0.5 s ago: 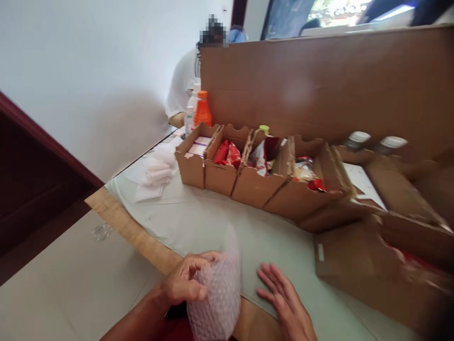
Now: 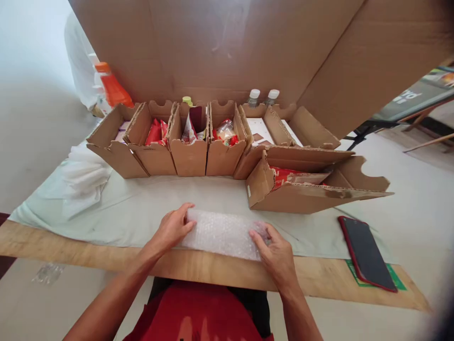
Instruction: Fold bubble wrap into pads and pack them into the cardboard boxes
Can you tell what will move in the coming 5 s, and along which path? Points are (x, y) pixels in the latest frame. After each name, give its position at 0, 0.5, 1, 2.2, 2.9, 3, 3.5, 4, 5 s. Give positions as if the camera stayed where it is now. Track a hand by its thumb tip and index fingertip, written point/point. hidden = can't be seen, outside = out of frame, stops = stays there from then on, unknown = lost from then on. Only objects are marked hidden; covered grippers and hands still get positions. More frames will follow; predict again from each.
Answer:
bubble wrap sheet: (223, 234) (217, 230) (225, 231) (213, 233) (212, 219) (211, 219) (207, 222) (208, 220) (211, 228)
left hand: (189, 223)/(192, 210) (214, 242)/(212, 220) (206, 240)/(205, 221) (185, 270)/(208, 246) (197, 236)/(201, 218) (197, 237)/(200, 219) (197, 236)/(203, 227) (197, 228)/(200, 214) (200, 235)/(204, 228)
right hand: (252, 230)/(254, 225) (215, 236)/(206, 223) (261, 239)/(261, 231) (224, 267)/(218, 257) (224, 249)/(213, 239) (224, 245)/(212, 238) (226, 234)/(220, 226) (221, 236)/(210, 225) (231, 245)/(224, 237)

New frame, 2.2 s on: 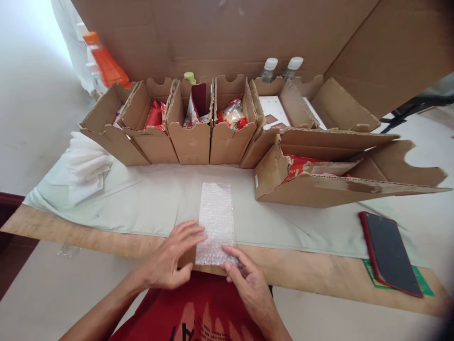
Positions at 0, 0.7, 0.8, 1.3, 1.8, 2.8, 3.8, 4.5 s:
bubble wrap sheet: (216, 224) (215, 210) (215, 210) (210, 213) (212, 210) (214, 219) (212, 210) (246, 250)
left hand: (185, 259)/(210, 238) (199, 226)/(203, 208) (199, 228)/(203, 210) (199, 226)/(206, 217) (199, 218)/(203, 204) (203, 226)/(206, 218) (193, 216)/(194, 207) (239, 251)/(248, 237)
right hand: (226, 259)/(220, 248) (227, 241)/(216, 230) (227, 237)/(215, 228) (229, 227)/(224, 218) (225, 228)/(213, 215) (234, 238)/(227, 229) (222, 215)/(218, 209) (264, 249)/(259, 247)

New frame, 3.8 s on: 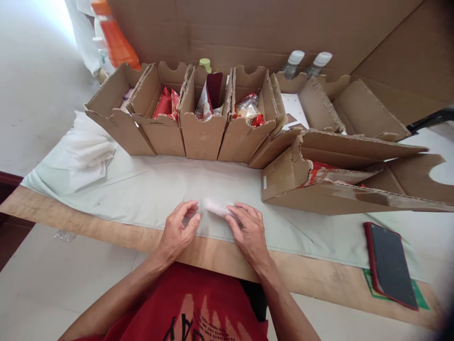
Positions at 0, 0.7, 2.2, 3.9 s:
cardboard box with red snack packets: (346, 178) (346, 178) (346, 178) (421, 213)
bubble wrap sheet: (217, 208) (255, 252) hidden (399, 227)
left hand: (199, 213)/(199, 204) (245, 253)/(256, 240) (295, 207)/(273, 164) (325, 279)/(357, 246)
right hand: (228, 214)/(224, 208) (274, 254)/(268, 251) (413, 212)/(411, 193) (446, 251)/(431, 229)

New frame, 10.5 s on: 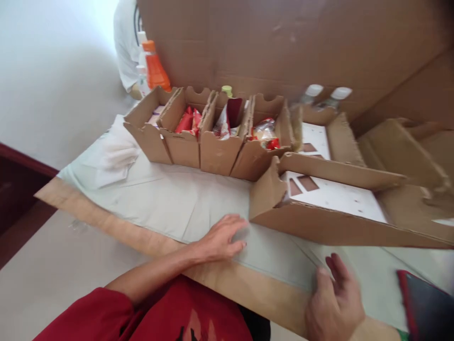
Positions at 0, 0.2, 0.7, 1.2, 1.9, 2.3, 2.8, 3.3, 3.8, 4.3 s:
bubble wrap sheet: hidden hidden (115, 154) (116, 159) (217, 243) (232, 240) (223, 234) (219, 233) (225, 236) (223, 232)
left hand: (244, 246)/(251, 223) (216, 262)/(227, 246) (117, 158)/(114, 148) (109, 168)/(105, 152) (190, 225)/(196, 229) (203, 239)/(202, 220) (187, 212)/(187, 212) (207, 232)/(219, 219) (209, 232)/(216, 216) (210, 241)/(220, 229)
right hand: (316, 262)/(327, 252) (243, 266)/(241, 254) (210, 252)/(204, 244) (209, 251)/(203, 244) (228, 254)/(229, 227) (250, 245)/(262, 229) (254, 251)/(266, 235) (220, 243)/(215, 226) (286, 269)/(284, 255) (261, 264)/(258, 252)

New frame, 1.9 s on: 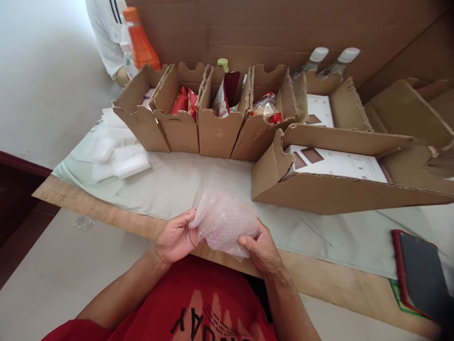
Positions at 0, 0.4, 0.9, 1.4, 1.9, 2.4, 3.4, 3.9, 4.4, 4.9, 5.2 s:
bubble wrap sheet: (226, 223) (239, 219) (230, 215) (226, 214) (232, 217) (229, 213) (227, 217) (228, 211) (230, 213) (229, 211) (228, 209)
left hand: (197, 208)/(203, 212) (211, 220)/(209, 203) (192, 196)/(192, 197) (214, 214)/(225, 200) (215, 214)/(221, 198) (217, 222)/(226, 210) (205, 209)/(221, 192) (209, 238)/(216, 235) (211, 226)/(215, 205) (205, 243)/(221, 230) (205, 233)/(217, 229)
right hand: (238, 232)/(235, 208) (257, 222)/(267, 207) (262, 227)/(271, 212) (228, 223)/(221, 208) (293, 240)/(290, 228) (269, 238)/(265, 228) (238, 250)/(233, 236) (246, 263)/(249, 230) (239, 251)/(236, 236) (228, 244)/(220, 230) (231, 234)/(221, 231)

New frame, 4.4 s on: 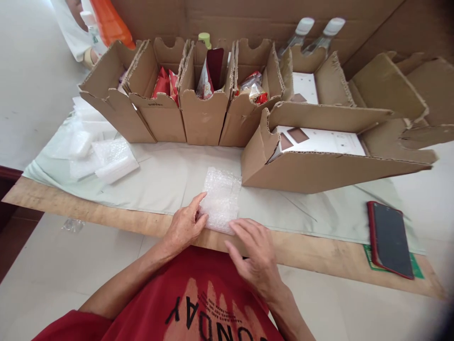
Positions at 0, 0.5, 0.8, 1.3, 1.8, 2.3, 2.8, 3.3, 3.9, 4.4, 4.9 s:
bubble wrap sheet: (221, 200) (220, 198) (219, 196) (222, 195) (220, 204) (219, 205) (237, 229) (336, 114) (283, 123) (276, 140) (277, 144)
left hand: (203, 215)/(206, 194) (198, 232)/(213, 217) (198, 222)/(210, 217) (203, 206)/(208, 195) (210, 201)/(212, 192) (218, 215)/(223, 206) (232, 232)/(235, 236) (219, 209)/(224, 210) (220, 212)/(227, 213) (221, 214)/(229, 215) (250, 193)/(244, 155)
right hand: (232, 236)/(228, 222) (221, 230)/(213, 217) (223, 220)/(213, 218) (225, 219)/(218, 211) (228, 215)/(226, 206) (224, 215)/(220, 213) (247, 227)/(241, 226) (371, 85)/(364, 103) (275, 125)/(277, 125) (279, 138)/(277, 145) unknown

